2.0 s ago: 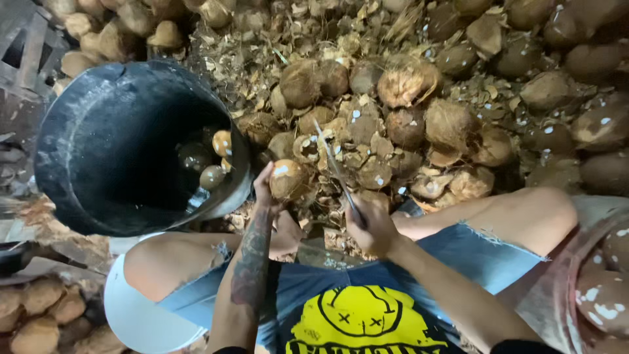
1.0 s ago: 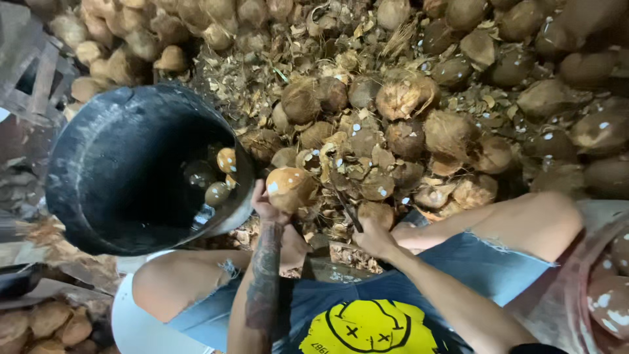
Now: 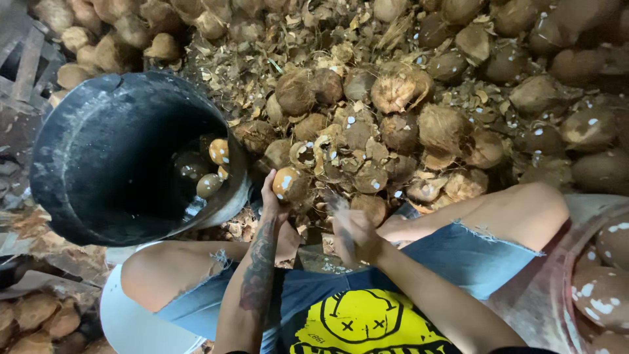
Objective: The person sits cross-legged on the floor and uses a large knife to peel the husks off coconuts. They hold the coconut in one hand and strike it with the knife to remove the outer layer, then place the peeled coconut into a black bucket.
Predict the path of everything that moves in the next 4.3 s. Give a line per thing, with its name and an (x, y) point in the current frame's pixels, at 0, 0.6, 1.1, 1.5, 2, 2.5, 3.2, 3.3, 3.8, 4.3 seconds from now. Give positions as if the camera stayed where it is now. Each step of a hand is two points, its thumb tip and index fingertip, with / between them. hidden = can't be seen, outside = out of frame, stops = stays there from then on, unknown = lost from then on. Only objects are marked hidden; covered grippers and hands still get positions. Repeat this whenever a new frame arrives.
large curved knife: (339, 216) (310, 200) (378, 253) (316, 205) (329, 180) (333, 204) (327, 191) (338, 190) (317, 220) (323, 199)
left hand: (274, 172)/(291, 173) (275, 175)/(289, 174) (271, 176)/(288, 177) (267, 176)/(283, 175) (267, 169)/(284, 170) (281, 178)/(290, 176) (280, 178)/(290, 178) (280, 180)/(289, 179) (281, 182)/(290, 179) (279, 187)/(292, 176)
right hand: (332, 235)/(334, 238) (337, 242)/(341, 243) (336, 241)/(341, 243) (334, 252)/(340, 253) (338, 221)/(348, 230) (338, 237)/(344, 240) (340, 233)/(348, 241) (339, 235)/(350, 245) (345, 255)/(344, 248) (342, 243)/(341, 226)

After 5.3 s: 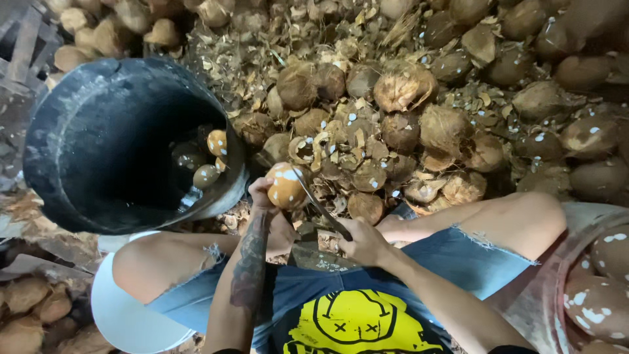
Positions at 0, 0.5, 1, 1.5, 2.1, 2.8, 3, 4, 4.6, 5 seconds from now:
large curved knife: (318, 205) (332, 200) (329, 210) (307, 199) (326, 207) (315, 203) (306, 197) (334, 201) (324, 206) (343, 231)
left hand: (276, 184)/(285, 174) (271, 183)/(282, 172) (274, 171)/(283, 171) (274, 172)/(283, 169) (270, 170)/(282, 168) (269, 172)/(280, 170) (273, 171)/(290, 174) (260, 169)/(281, 171) (270, 171)/(287, 176) (267, 176)/(282, 177)
right hand: (335, 246)/(346, 255) (345, 245)/(351, 245) (331, 242)/(339, 245) (317, 240)/(326, 237) (327, 236)/(332, 236) (329, 242)/(334, 244) (324, 246)/(329, 249) (337, 234)/(337, 237) (331, 239)/(337, 240) (329, 239)/(326, 237)

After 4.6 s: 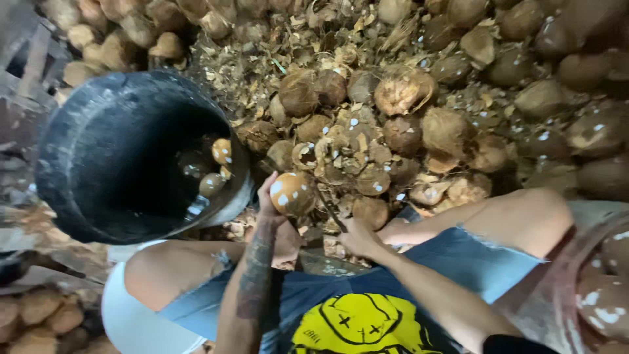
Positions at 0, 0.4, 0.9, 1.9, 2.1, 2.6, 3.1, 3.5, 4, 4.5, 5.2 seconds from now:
shelled coconut with white spots: (292, 194) (290, 190) (283, 185) (290, 191) (290, 193) (289, 190) (287, 187) (285, 189) (288, 186) (282, 177) (279, 173)
large curved knife: (330, 208) (349, 233) (317, 208) (320, 205) (335, 208) (338, 205) (334, 213) (377, 239) (374, 193) (329, 189) (315, 202)
left hand: (276, 174)/(294, 179) (274, 179)/(289, 180) (265, 174)/(282, 169) (276, 181)/(288, 179) (270, 177)/(297, 167) (265, 176)/(292, 171) (269, 177)/(288, 172) (269, 179)/(286, 178) (270, 172)/(286, 173) (265, 169)/(278, 166) (254, 169)/(272, 157)
right hand: (337, 241)/(344, 243) (335, 242)/(332, 239) (326, 250)/(337, 257) (335, 247)/(338, 243) (342, 239)/(346, 243) (344, 238)/(346, 239) (339, 239)/(342, 239) (336, 241)/(342, 248) (349, 233)/(351, 235) (337, 239)/(340, 238) (329, 244)/(334, 241)

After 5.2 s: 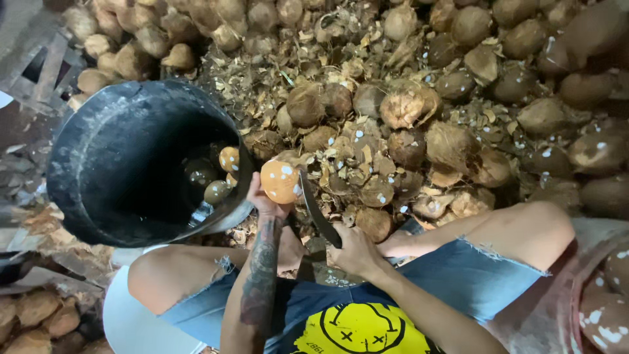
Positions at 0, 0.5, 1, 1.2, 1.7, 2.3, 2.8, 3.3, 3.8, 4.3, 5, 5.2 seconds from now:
shelled coconut with white spots: (282, 180) (289, 189) (292, 189) (291, 184) (293, 188) (287, 182) (293, 187) (292, 194) (287, 190) (291, 192) (289, 191) (287, 185)
large curved knife: (316, 209) (331, 198) (338, 199) (364, 253) (321, 208) (341, 213) (322, 212) (376, 260) (317, 223) (328, 213) (336, 209) (338, 191)
left hand: (258, 176)/(276, 164) (266, 181)/(283, 173) (277, 177)/(296, 177) (279, 173)/(298, 178) (277, 179)/(294, 172) (269, 181)/(292, 171) (278, 178)/(296, 180) (277, 182)/(293, 181) (272, 182)/(286, 175) (278, 180)/(294, 183) (267, 183)/(289, 178) (256, 174)/(290, 168)
right hand: (330, 252)/(335, 249) (337, 255)/(345, 267) (352, 245)/(355, 245) (346, 242)/(353, 258) (335, 251)/(339, 252) (343, 274)/(345, 278) (336, 251)/(338, 251) (347, 257)/(351, 260) (337, 264)/(333, 270) (341, 255)/(342, 248) (348, 244)/(354, 246) (347, 243)/(355, 249)

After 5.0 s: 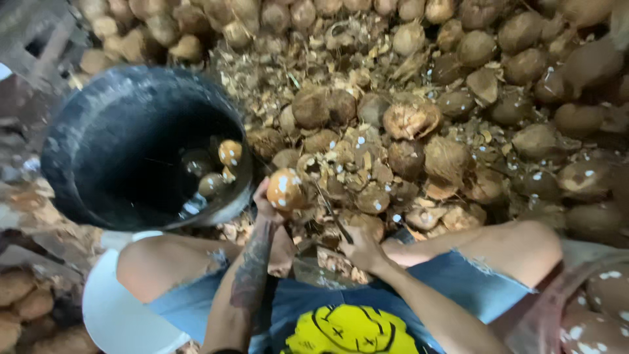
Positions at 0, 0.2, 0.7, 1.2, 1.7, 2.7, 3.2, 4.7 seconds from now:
large curved knife: (332, 212) (337, 194) (367, 268) (358, 245) (355, 236) (329, 211) (327, 211) (330, 236)
left hand: (267, 181)/(288, 178) (257, 170)/(291, 167) (283, 181)/(292, 183) (287, 180)/(298, 182) (287, 176)/(299, 181) (294, 180)/(308, 186) (286, 178)/(304, 177) (280, 174)/(295, 176)
right hand: (342, 249)/(347, 251) (342, 246)/(350, 253) (341, 260)/(353, 255) (348, 256)/(352, 259) (352, 258)/(354, 261) (352, 252)/(353, 255) (343, 248)/(348, 253) (324, 249)/(335, 242)

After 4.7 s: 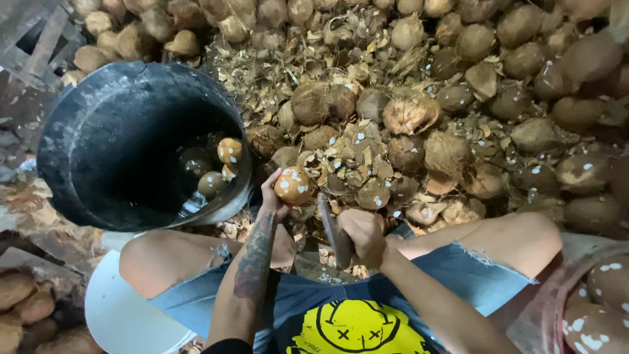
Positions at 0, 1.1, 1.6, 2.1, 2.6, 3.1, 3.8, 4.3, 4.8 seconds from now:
shelled coconut with white spots: (294, 186) (287, 176) (292, 180) (286, 173) (283, 177) (271, 164) outside outside outside
large curved knife: (333, 231) (331, 205) (333, 204) (331, 184) (343, 141) (330, 131) (19, 257) (71, 350) (130, 308)
left hand: (281, 170)/(296, 172) (273, 168)/(285, 161) (273, 169)/(289, 163) (265, 169)/(279, 162) (266, 170)/(281, 163) (253, 159)/(268, 150) outside outside/(2, 342) outside/(23, 340)
right hand: (327, 244)/(338, 237) (331, 233)/(332, 236) (335, 235)/(339, 239) (331, 222)/(335, 225) (349, 173)/(359, 155) (334, 165)/(346, 154) (134, 283)/(123, 285) outside (169, 313)/(187, 315)

